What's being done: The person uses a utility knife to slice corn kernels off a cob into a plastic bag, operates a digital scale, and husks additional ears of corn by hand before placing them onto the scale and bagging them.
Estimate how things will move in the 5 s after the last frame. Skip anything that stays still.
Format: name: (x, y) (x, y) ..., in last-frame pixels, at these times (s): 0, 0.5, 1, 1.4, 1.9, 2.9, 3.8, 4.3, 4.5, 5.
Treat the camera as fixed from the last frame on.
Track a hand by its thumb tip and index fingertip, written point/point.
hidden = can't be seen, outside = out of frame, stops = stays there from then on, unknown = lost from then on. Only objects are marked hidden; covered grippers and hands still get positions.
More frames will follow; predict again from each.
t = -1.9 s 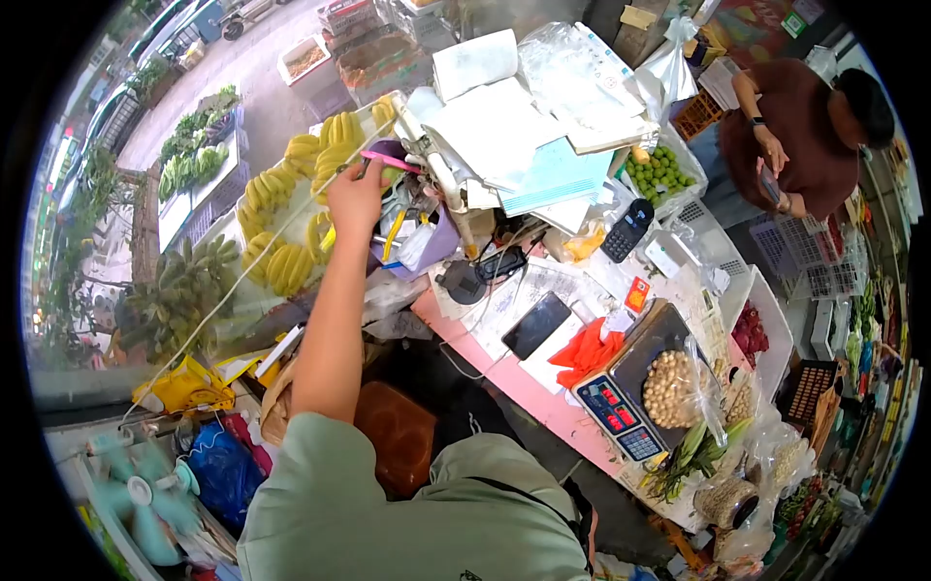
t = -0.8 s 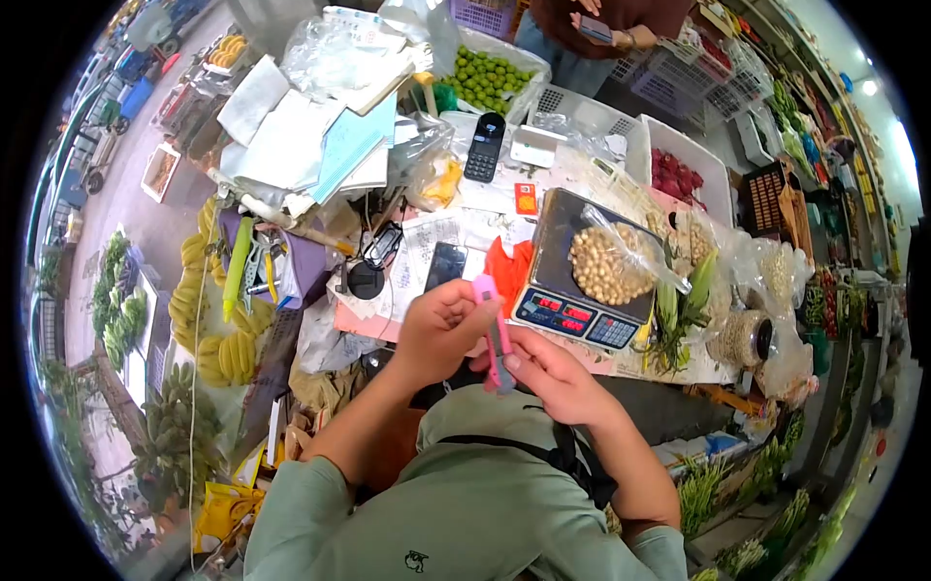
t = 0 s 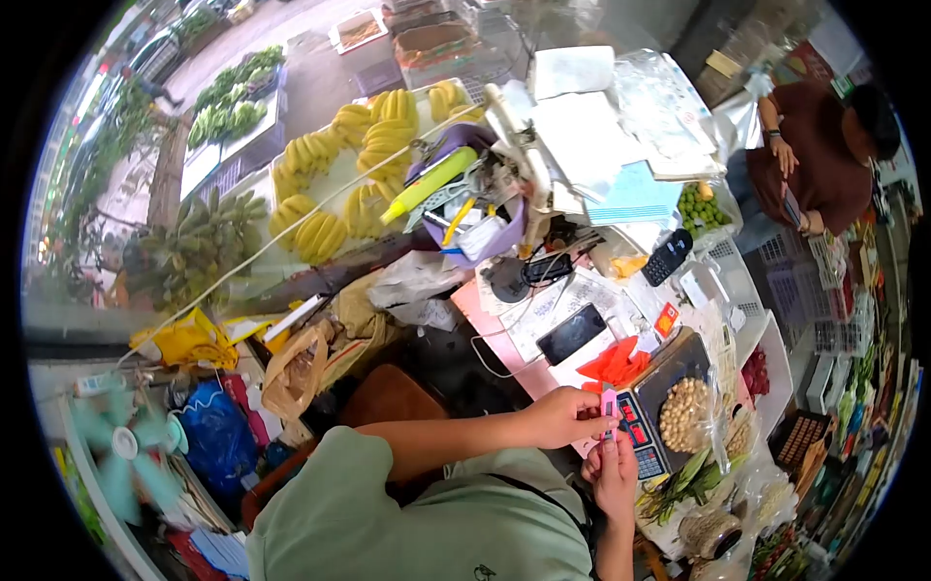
pink utility knife: (608, 415) (582, 403) (627, 438) (647, 471) (656, 498) (670, 478) (665, 578) outside outside outside
husked yellow corn cob: hidden hidden (672, 473) (672, 473) (672, 473) (680, 469) (696, 551) (662, 576) stops
left hand: (612, 425)/(615, 423) (593, 415)/(599, 415) (632, 443)/(632, 444) (652, 481)/(648, 484) (617, 476)/(619, 468) (625, 484)/(617, 485) (674, 559)/(685, 546) (647, 572)/(664, 566) (647, 573)/(664, 567) (650, 576)/(669, 575)
right hand: (612, 441)/(599, 441) (588, 427)/(580, 427) (623, 459)/(618, 454) (638, 488)/(625, 490) (649, 505)/(645, 500) (666, 473)/(666, 474) (667, 569)/(668, 574) outside outside outside

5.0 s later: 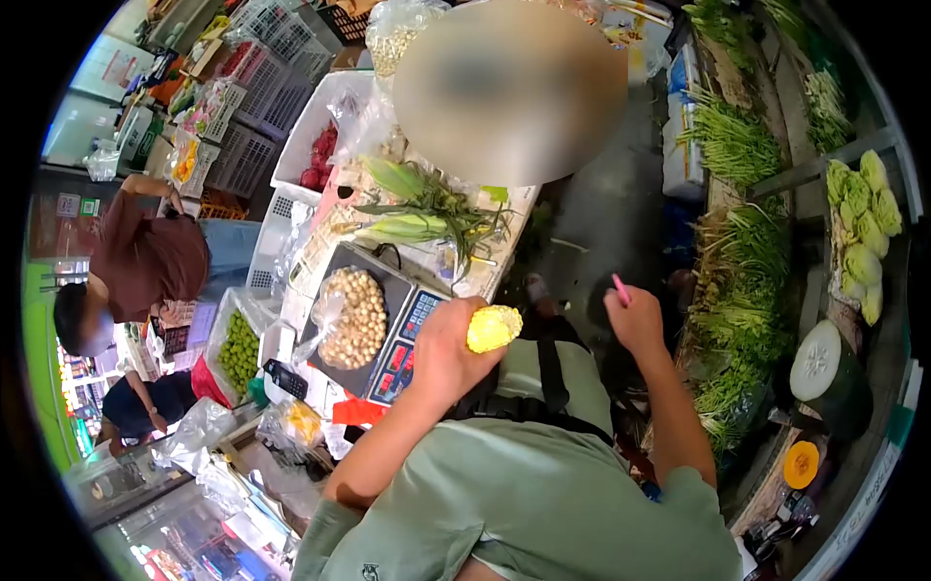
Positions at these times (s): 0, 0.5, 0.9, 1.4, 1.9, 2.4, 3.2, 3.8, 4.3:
pink utility knife: (621, 290) (547, 308) (534, 334) (525, 338) (534, 351) (581, 297) (425, 351) (453, 340) (452, 348)
husked yellow corn cob: (493, 328) (491, 330) (473, 324) (477, 334) (486, 342) (486, 337) (375, 354) (398, 348) (402, 357)
left hand: (499, 334)/(482, 304) (492, 338)/(476, 309) (489, 336)/(464, 305) (490, 347)/(468, 316) (497, 352)/(478, 322) (499, 343)/(474, 317) (336, 360)/(371, 332) (357, 351)/(370, 341) (351, 356)/(389, 338)
right hand: (611, 295)/(617, 304) (558, 317)/(569, 320) (526, 333)/(549, 341) (535, 332)/(546, 336) (531, 351)/(550, 353) (569, 305)/(586, 316) (415, 388)/(409, 363) (440, 377)/(432, 363) (446, 382)/(447, 376)

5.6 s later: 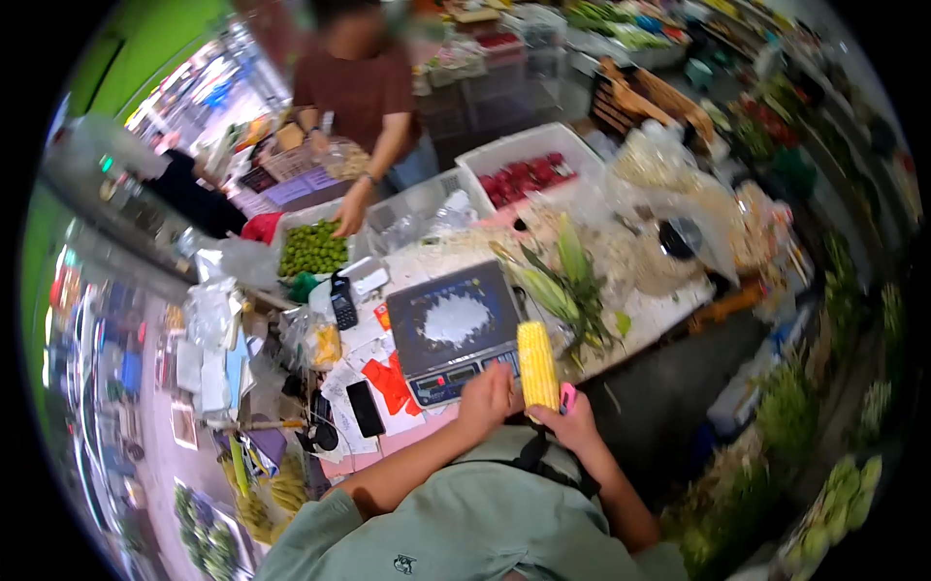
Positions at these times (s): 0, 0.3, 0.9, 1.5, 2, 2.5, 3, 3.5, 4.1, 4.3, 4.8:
pink utility knife: (566, 398) (549, 399) (565, 282) (605, 289) (548, 391) (512, 380) (415, 386) (485, 427) (427, 424) (408, 420) (420, 413)
husked yellow corn cob: (537, 367) (510, 396) (447, 445) (466, 445) (488, 408) (460, 390) (370, 398) (404, 392) (405, 389) (379, 393) (400, 391)
ear of corn in green husk: (573, 257) (573, 257) (555, 260) (548, 269) stops
left hand: (506, 373)/(507, 370) (492, 357)/(519, 357) (414, 415)/(434, 418) (427, 416)/(447, 419) (439, 392)/(474, 380) (400, 387)/(420, 395) (339, 385)/(369, 372) (377, 359)/(416, 366) (387, 369)/(404, 372) (358, 363)/(374, 374) (338, 321)/(346, 329)
right hand: (530, 410)/(532, 392) (533, 411)/(540, 403) (567, 293)/(579, 267) (603, 291)/(614, 269) (542, 409)/(528, 391) (503, 408)/(473, 401) (388, 406)/(392, 372) (464, 415)/(479, 431) (394, 431)/(419, 392) (377, 433)/(394, 393) (392, 425)/(403, 400)

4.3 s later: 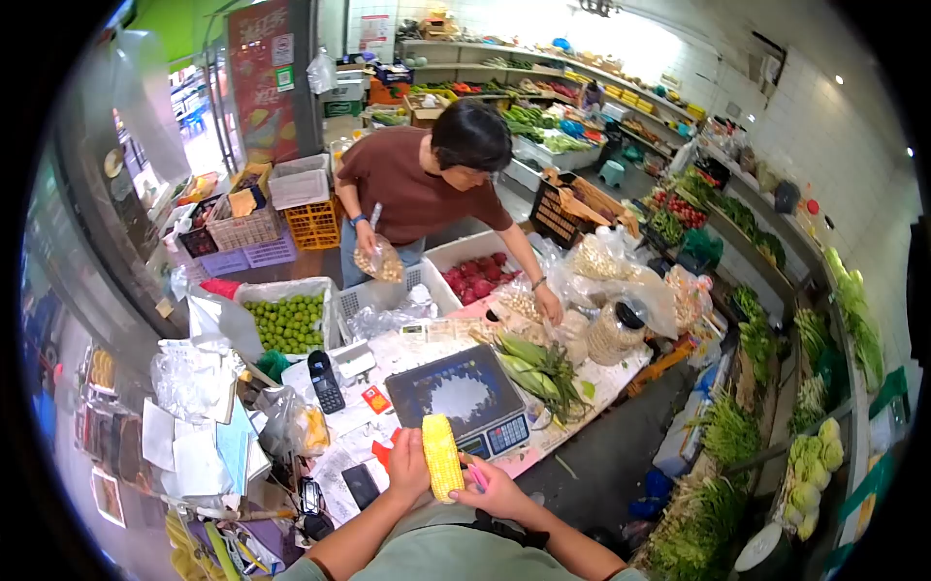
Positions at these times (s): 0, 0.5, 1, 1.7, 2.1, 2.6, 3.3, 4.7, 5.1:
pink utility knife: (477, 476) (487, 468) (496, 466) (495, 465) (492, 464) (490, 460) (528, 450) (517, 448) (554, 441)
husked yellow corn cob: (442, 458) (461, 453) (473, 447) (472, 448) (468, 447) (464, 444) (508, 438) (498, 439) (539, 430)
clear plastic bag: hidden hidden (194, 305) (209, 311) (224, 318) (259, 333) (470, 447) (450, 451) (458, 446)
left hand: (418, 432)/(429, 442) (378, 395)/(380, 404) (193, 294)/(181, 302) (208, 295)/(203, 328) (223, 312)/(203, 324) (292, 339)/(280, 333) (453, 450)/(475, 455) (470, 440)/(467, 439) (408, 439)/(410, 431)
right hand: (451, 495)/(452, 457) (459, 486)/(461, 462) (470, 476)/(474, 450) (469, 480)/(475, 449) (466, 480)/(468, 450) (464, 475)/(466, 449) (502, 457)/(503, 443) (488, 460)/(490, 443) (525, 447)/(530, 432)

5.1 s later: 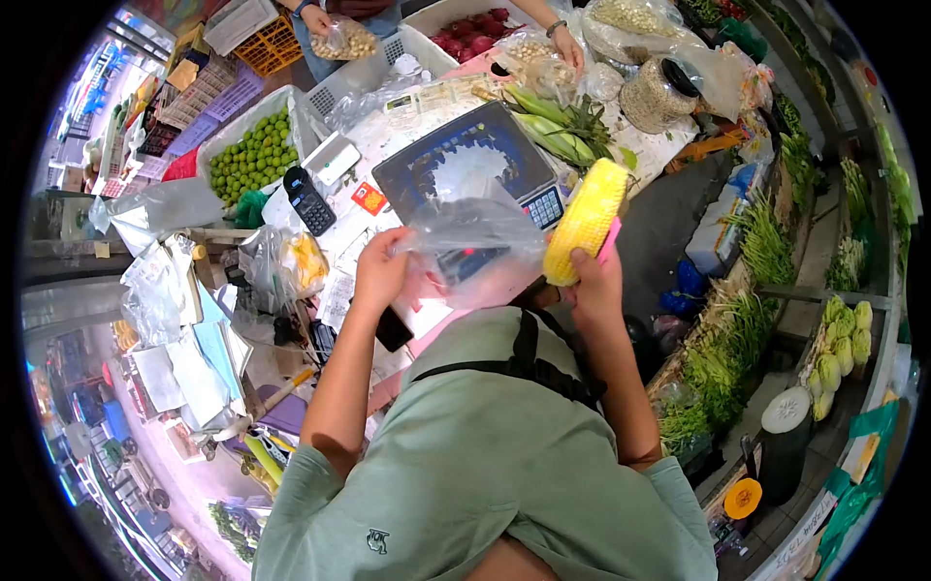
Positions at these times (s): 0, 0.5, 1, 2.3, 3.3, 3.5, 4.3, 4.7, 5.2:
pink utility knife: (610, 238) (620, 272) hidden (498, 278) (429, 324) (423, 321) (397, 311) (394, 309) (396, 319)
husked yellow corn cob: (586, 221) (601, 241) (535, 237) (475, 283) (427, 347) (430, 306) (385, 322) (385, 325) (378, 328)
clear plastic bag: (474, 247) (485, 240) (450, 249) (405, 331) (405, 419) (399, 393) (335, 369) (353, 359) (344, 347)
left hand: (409, 247)/(410, 234) (435, 251)/(432, 237) (447, 262)/(473, 251) (417, 320)/(427, 309) (414, 393)/(402, 372) (397, 391)/(387, 369) (383, 333)/(369, 319) (422, 365)/(384, 320) (356, 334)/(372, 322)
right hand: (570, 248)/(573, 222) (560, 286)/(582, 231) (538, 274)/(546, 228) (481, 309)/(472, 269) (447, 363)/(415, 347) (442, 320)/(422, 302) (395, 342)/(388, 306) (387, 343)/(390, 309) (386, 347)/(385, 317)

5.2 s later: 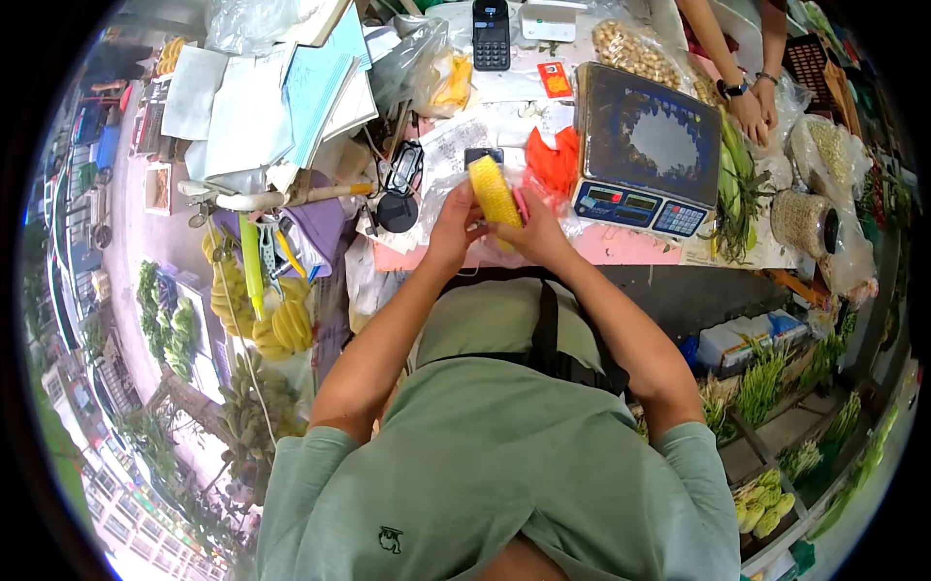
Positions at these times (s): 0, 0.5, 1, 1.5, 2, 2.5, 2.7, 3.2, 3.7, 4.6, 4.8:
pink utility knife: (521, 205) (530, 239) (539, 234) (536, 238) (527, 233) (516, 214) (512, 208) hidden hidden hidden hidden
husked yellow corn cob: (495, 199) (467, 232) (482, 235) (487, 242) (488, 240) (490, 247) (491, 248) (492, 249) (492, 247) (488, 239) (487, 239)
left hand: (471, 188)/(489, 189) (456, 192)/(478, 200) (465, 190)/(500, 202) (472, 202)/(504, 214) (473, 195)/(504, 213) (478, 204)/(506, 222) (477, 204)/(504, 224) (475, 204)/(499, 217) (474, 205)/(501, 218) (462, 196)/(489, 211) (464, 200)/(479, 216)
right hand: (491, 224)/(506, 194) (529, 252)/(525, 225) (539, 231)/(528, 234) (535, 227)/(520, 228) (527, 232)/(517, 229) (520, 209)/(527, 225) (517, 206)/(525, 222) (509, 208)/(519, 223) (507, 215)/(517, 229) (510, 245)/(506, 243) (513, 255)/(516, 260)

